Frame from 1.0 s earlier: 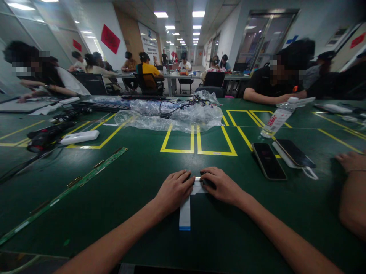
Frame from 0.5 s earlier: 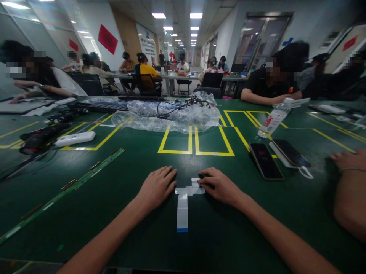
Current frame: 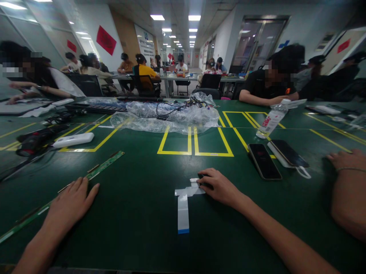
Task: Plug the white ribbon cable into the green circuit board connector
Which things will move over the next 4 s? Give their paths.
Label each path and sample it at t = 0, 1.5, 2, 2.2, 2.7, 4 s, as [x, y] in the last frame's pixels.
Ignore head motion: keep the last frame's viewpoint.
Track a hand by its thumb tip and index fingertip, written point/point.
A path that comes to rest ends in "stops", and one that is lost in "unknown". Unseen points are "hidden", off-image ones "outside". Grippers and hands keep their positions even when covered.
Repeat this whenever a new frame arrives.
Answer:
white ribbon cable: [183, 205] [183, 206] [183, 205] [182, 205] [182, 204] [99, 204]
long green circuit board: [73, 190] [173, 176] [173, 177] [172, 177] [172, 176] [67, 198]
left hand: [97, 185]/[90, 179] [188, 181]/[190, 180] [189, 181]/[190, 181] [189, 181]/[189, 182] [189, 180]/[191, 179] [97, 189]/[89, 180]
right hand: [203, 187]/[197, 184] [200, 182]/[194, 176] [199, 179]/[195, 177] [199, 179]/[195, 178] [199, 180]/[196, 177] [201, 184]/[195, 182]

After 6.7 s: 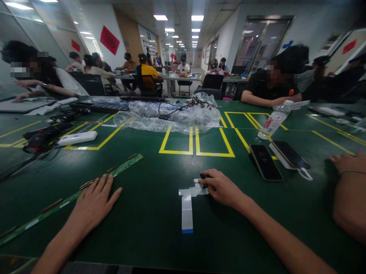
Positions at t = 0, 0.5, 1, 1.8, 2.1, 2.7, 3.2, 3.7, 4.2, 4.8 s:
white ribbon cable: [187, 205] [188, 206] [186, 205] [184, 204] [183, 203] [185, 207] [131, 200] [112, 196] [167, 203] [186, 206]
long green circuit board: [83, 192] [168, 174] [179, 173] [177, 175] [177, 174] [176, 175] [109, 187] [78, 192] [79, 188] [79, 188]
left hand: [119, 191]/[114, 177] [192, 195]/[189, 175] [192, 181]/[194, 180] [191, 179]/[192, 181] [191, 180]/[192, 180] [192, 188]/[194, 178] [134, 187]/[133, 174] [113, 184]/[106, 173] [173, 188]/[176, 176] [193, 191]/[196, 179]
right hand: [210, 186]/[199, 182] [207, 187]/[198, 182] [206, 187]/[196, 181] [202, 180]/[198, 179] [201, 179]/[198, 179] [205, 180]/[199, 178] [206, 182]/[200, 180] [205, 182]/[198, 180] [203, 181]/[197, 177] [205, 184]/[197, 176]

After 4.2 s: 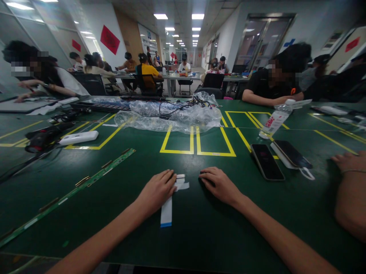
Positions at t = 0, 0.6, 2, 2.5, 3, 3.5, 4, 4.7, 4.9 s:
white ribbon cable: [168, 202] [187, 205] [188, 204] [185, 204] stops
long green circuit board: [80, 189] [80, 189] [179, 171] stops
left hand: [174, 187]/[177, 176] [194, 190]/[197, 179] [189, 188]/[193, 175] [192, 181]/[196, 178] [192, 180]/[195, 179] [192, 180]/[194, 180] [192, 179]/[194, 181] [192, 182]/[194, 181] [193, 182]/[198, 178]
right hand: [204, 181]/[198, 177] [206, 183]/[199, 176] [204, 185]/[202, 167] [200, 185]/[201, 167] [203, 181]/[199, 173] [203, 180]/[199, 172] [202, 179]/[199, 173] [202, 180]/[199, 180] [202, 180]/[198, 179]

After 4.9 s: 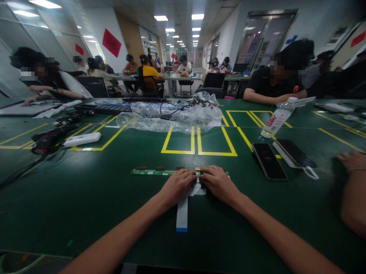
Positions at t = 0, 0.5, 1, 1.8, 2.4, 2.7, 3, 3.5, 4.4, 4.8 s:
white ribbon cable: [183, 204] [180, 205] [162, 209] [164, 208] [165, 208] [186, 206] stops
long green circuit board: [180, 173] [180, 173] [159, 176] [119, 184] [89, 191] [89, 191] [89, 191] [89, 191] [137, 182] [179, 174]
left hand: [193, 182]/[198, 178] [190, 183]/[198, 179] [167, 187]/[178, 178] unknown
right hand: [203, 180]/[198, 179] [203, 182]/[199, 178] [206, 180]/[202, 177] [206, 182]/[201, 180] [206, 181]/[201, 178] [206, 181]/[202, 173] [206, 181]/[202, 173] [206, 181]/[202, 172] [204, 188]/[197, 180] [202, 192]/[195, 179]

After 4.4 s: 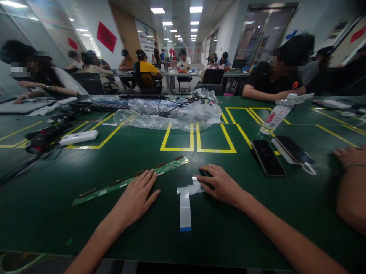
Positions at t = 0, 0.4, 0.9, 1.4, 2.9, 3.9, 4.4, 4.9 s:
white ribbon cable: [185, 202] [186, 202] [186, 202] [182, 197] [185, 196] [109, 204] [98, 204] [169, 198]
long green circuit board: [135, 180] [179, 171] [179, 171] [177, 171] [176, 170] [90, 190] [70, 194] [70, 192]
left hand: [158, 191]/[156, 174] [193, 178]/[198, 173] [193, 177]/[197, 175] [192, 176]/[194, 175] [191, 175]/[193, 176] [114, 185]/[114, 176] [98, 189]/[92, 179] [178, 180]/[179, 169]
right hand: [204, 185]/[196, 177] [201, 189]/[195, 176] [206, 178]/[199, 171] [208, 183]/[198, 178] [207, 181]/[199, 178] stops

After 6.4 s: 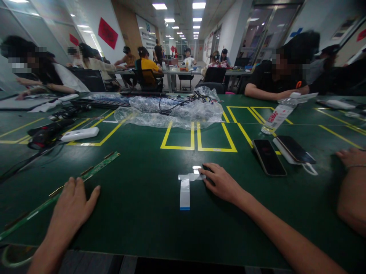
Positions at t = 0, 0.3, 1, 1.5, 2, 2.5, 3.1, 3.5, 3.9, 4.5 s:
white ribbon cable: [185, 186] [186, 187] [187, 189] [186, 188] [186, 188] [186, 189] [174, 197] [106, 196] [99, 196] [180, 192]
long green circuit board: hidden [82, 187] [182, 163] [181, 163] [181, 164] [180, 163] [164, 170] [81, 191] [66, 191] [70, 188]

